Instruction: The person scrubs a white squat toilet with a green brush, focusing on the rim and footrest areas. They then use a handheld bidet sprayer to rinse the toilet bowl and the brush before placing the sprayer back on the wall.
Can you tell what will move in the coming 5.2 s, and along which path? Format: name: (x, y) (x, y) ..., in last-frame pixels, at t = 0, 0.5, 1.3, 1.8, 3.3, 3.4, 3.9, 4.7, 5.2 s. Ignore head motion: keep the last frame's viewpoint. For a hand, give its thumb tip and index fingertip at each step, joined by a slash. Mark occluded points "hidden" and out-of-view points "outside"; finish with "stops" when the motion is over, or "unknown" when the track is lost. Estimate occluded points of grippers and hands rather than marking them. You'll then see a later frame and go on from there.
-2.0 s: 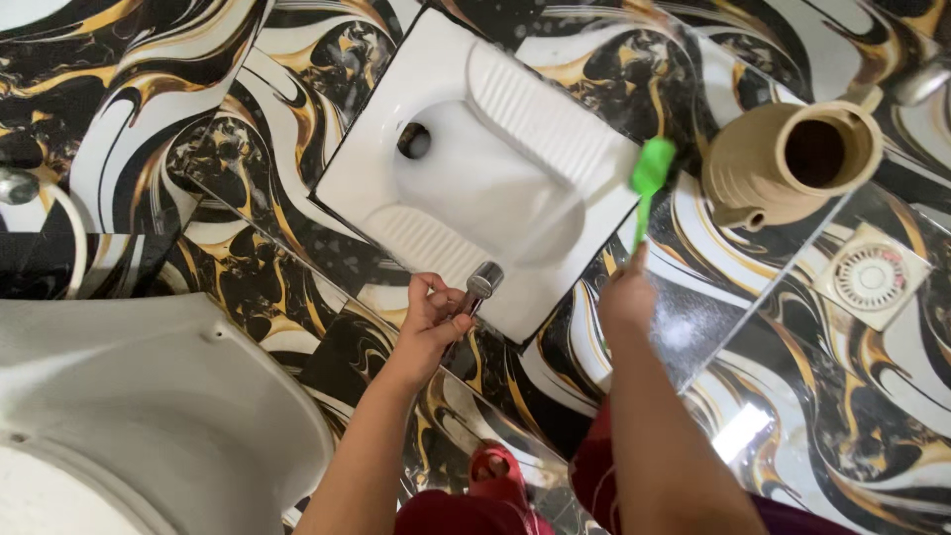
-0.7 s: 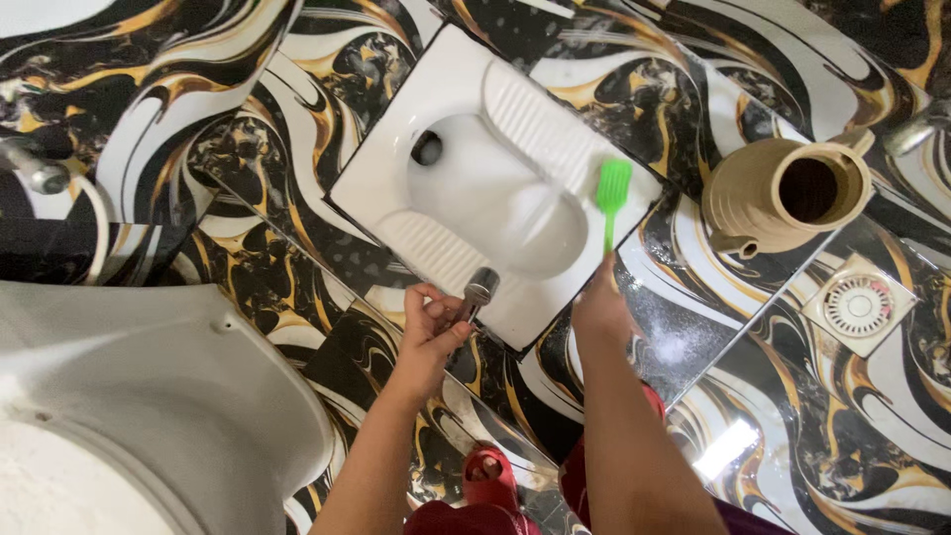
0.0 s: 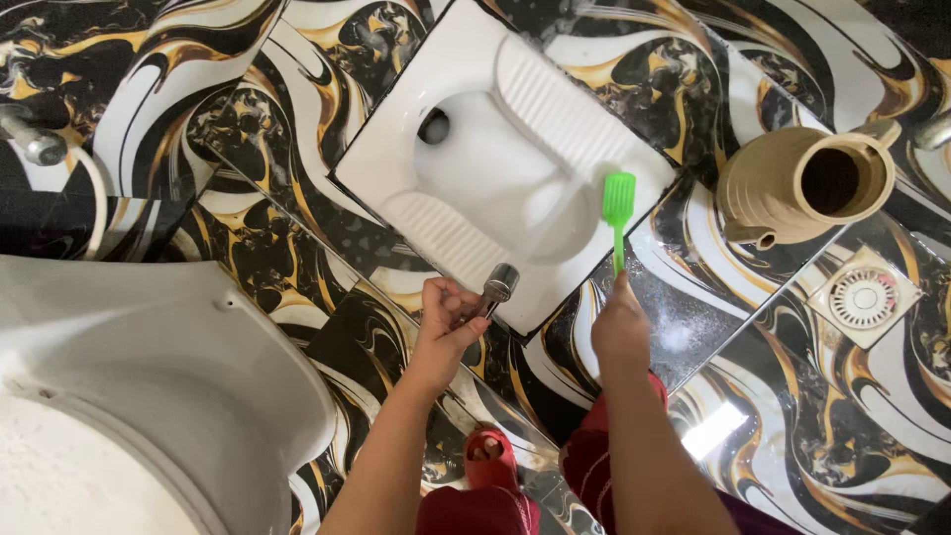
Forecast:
green toilet brush: (618, 235) (634, 249) (564, 303) (520, 330) (727, 402) (716, 412) (681, 432) (684, 426) (705, 416)
chrome handheld bidet sprayer: (489, 302) (491, 315) (463, 395) (434, 430) outside outside outside (401, 503) (398, 489)
left hand: (485, 322)/(460, 297) (485, 339)/(459, 313) (457, 421)/(432, 394) (433, 451)/(407, 428) outside outside outside (411, 528)/(367, 517) (404, 516)/(360, 507)
right hand: (611, 303)/(632, 270) (633, 316)/(647, 282) (572, 357)/(582, 325) (539, 399)/(540, 351) outside/(767, 464) outside/(765, 480) outside/(736, 496) outside/(742, 493) outside/(764, 483)

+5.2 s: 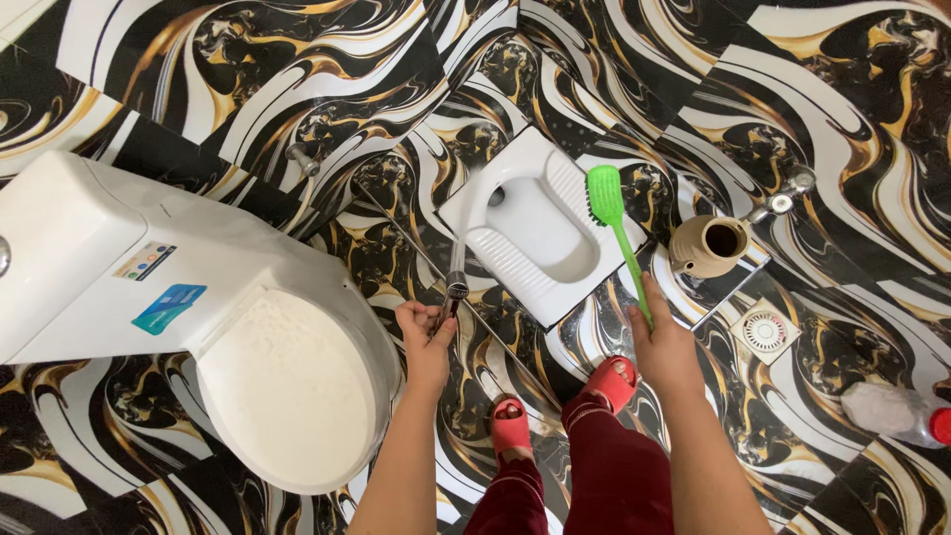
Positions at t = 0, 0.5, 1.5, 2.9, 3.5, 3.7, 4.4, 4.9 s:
green toilet brush: (623, 241) (625, 245) (629, 251) (645, 252) (645, 251) (647, 250) (640, 243) (639, 249)
chrome handheld bidet sprayer: (450, 303) (453, 295) (481, 299) (506, 310) (524, 317) (510, 308) (474, 297) (450, 295)
left hand: (451, 321)/(426, 311) (456, 313)/(430, 302) (481, 315)/(457, 298) (501, 329)/(482, 308) (516, 333)/(494, 308) (504, 322)/(481, 300) (472, 312)/(444, 299) (455, 314)/(426, 308)
right hand: (629, 310)/(646, 277) (632, 316)/(649, 284) (635, 322)/(652, 290) (647, 320)/(667, 287) (648, 321)/(669, 286) (649, 320)/(670, 287) (648, 316)/(667, 282) (647, 319)/(664, 283)

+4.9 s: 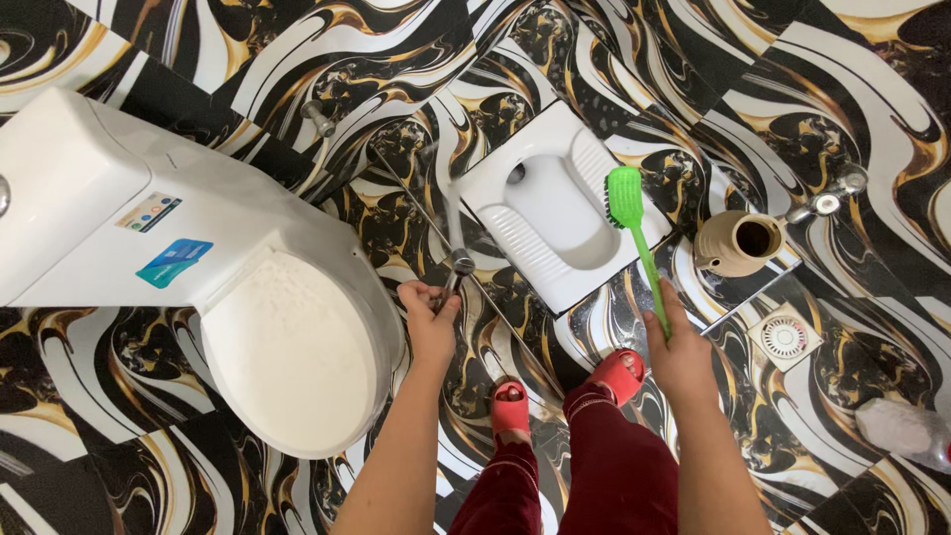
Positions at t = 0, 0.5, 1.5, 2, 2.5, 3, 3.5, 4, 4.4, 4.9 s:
green toilet brush: (642, 245) (640, 245) (640, 251) (639, 251) (643, 254) (642, 262) (645, 264) (660, 267) (666, 273) (671, 281)
chrome handheld bidet sprayer: (452, 279) (440, 278) (445, 266) (453, 262) (476, 269) (477, 279) (494, 282) (482, 280) (492, 296) (504, 317)
left hand: (455, 298)/(427, 290) (444, 295)/(416, 290) (450, 285)/(422, 280) (457, 280)/(432, 273) (477, 288)/(453, 276) (477, 295)/(453, 282) (488, 298)/(466, 280) (480, 294)/(457, 280) (488, 308)/(466, 293) (498, 333)/(475, 315)
right hand: (645, 315)/(664, 281) (645, 318)/(664, 285) (645, 323)/(665, 290) (643, 322)/(663, 289) (645, 324)/(666, 292) (643, 329)/(664, 296) (641, 332)/(663, 302) (653, 336)/(677, 306) (659, 340)/(683, 310) (663, 351)/(687, 321)

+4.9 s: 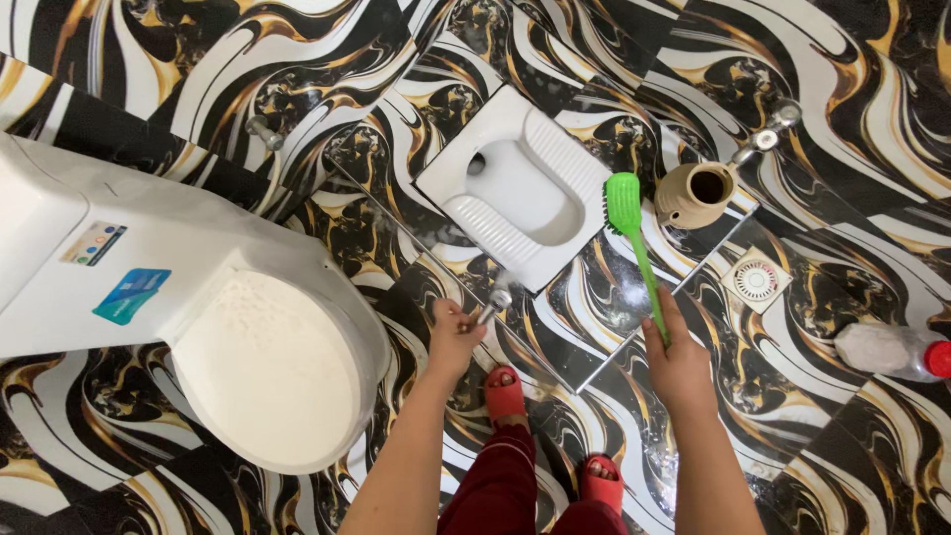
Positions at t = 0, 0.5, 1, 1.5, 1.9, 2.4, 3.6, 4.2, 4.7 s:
green toilet brush: (640, 250) (682, 286) (747, 349) (796, 399) (827, 406) (875, 370) (844, 384) (864, 394) (879, 397)
chrome handheld bidet sprayer: (487, 311) (464, 331) (504, 406) (523, 451) (542, 487) (507, 435) (542, 378) (540, 372) (553, 384)
left hand: (484, 327)/(459, 313) (465, 349)/(436, 343) (506, 421)/(474, 414) (527, 469)/(493, 467) (542, 504)/(508, 492) (512, 453)/(477, 453) (541, 398)/(510, 379) (537, 394)/(507, 380) (546, 404)/(519, 388)
right hand: (642, 320)/(663, 286) (689, 363)/(707, 324) (766, 438)/(779, 389) (813, 495)/(828, 442) (847, 508)/(860, 450) (889, 476)/(906, 412) (860, 478)/(875, 420) (872, 490)/(893, 435) (889, 498)/(906, 438)

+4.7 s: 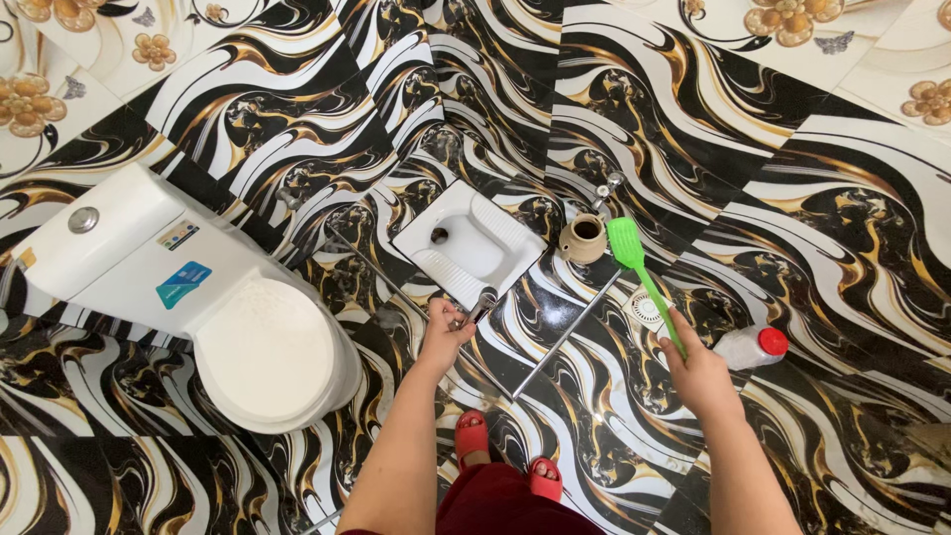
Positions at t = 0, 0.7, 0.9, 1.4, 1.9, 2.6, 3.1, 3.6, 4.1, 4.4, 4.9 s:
green toilet brush: (648, 282) (646, 283) (644, 286) (642, 287) (635, 286) (623, 280) (610, 285) (524, 287) (390, 353) (333, 398) (293, 447)
chrome handheld bidet sprayer: (475, 312) (436, 301) (445, 309) (460, 339) (433, 334) (445, 345) (444, 371) (334, 430) outside outside outside
left hand: (472, 326)/(453, 314) (437, 318)/(414, 311) (448, 323)/(424, 314) (460, 352)/(441, 335) (436, 346)/(413, 338) (447, 354)/(425, 344) (448, 373)/(426, 359) (374, 414)/(341, 416) outside outside outside
right hand: (661, 343)/(673, 309) (660, 343)/(673, 310) (658, 344)/(670, 312) (657, 344)/(668, 311) (652, 343)/(661, 309) (645, 338)/(651, 305) (633, 340)/(637, 303) (562, 340)/(565, 297) (441, 377)/(428, 329) (381, 413)/(362, 359) (339, 460)/(318, 398)

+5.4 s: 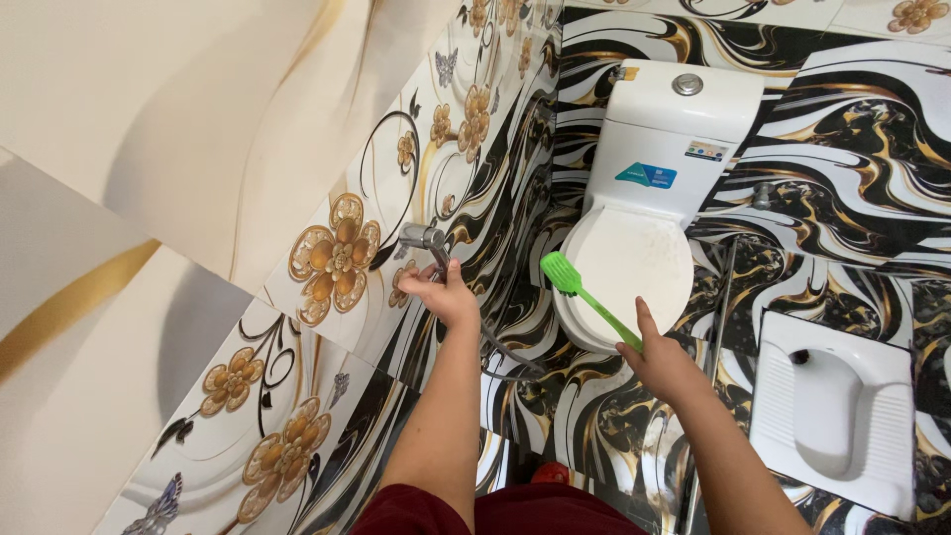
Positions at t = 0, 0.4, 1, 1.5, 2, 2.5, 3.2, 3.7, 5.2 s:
green toilet brush: (591, 303) (593, 303) (620, 306) (710, 360) (813, 482) outside outside outside outside
left hand: (453, 261)/(416, 266) (448, 263)/(414, 265) (456, 264)/(421, 280) (637, 311)/(613, 278) (718, 394)/(730, 349) (795, 500)/(811, 453) (826, 482)/(835, 438) (882, 488)/(895, 451) (804, 480)/(816, 458)
right hand: (619, 346)/(644, 296) (620, 346)/(643, 295) (645, 351)/(674, 300) (731, 434)/(752, 376) outside/(866, 520) outside outside outside outside

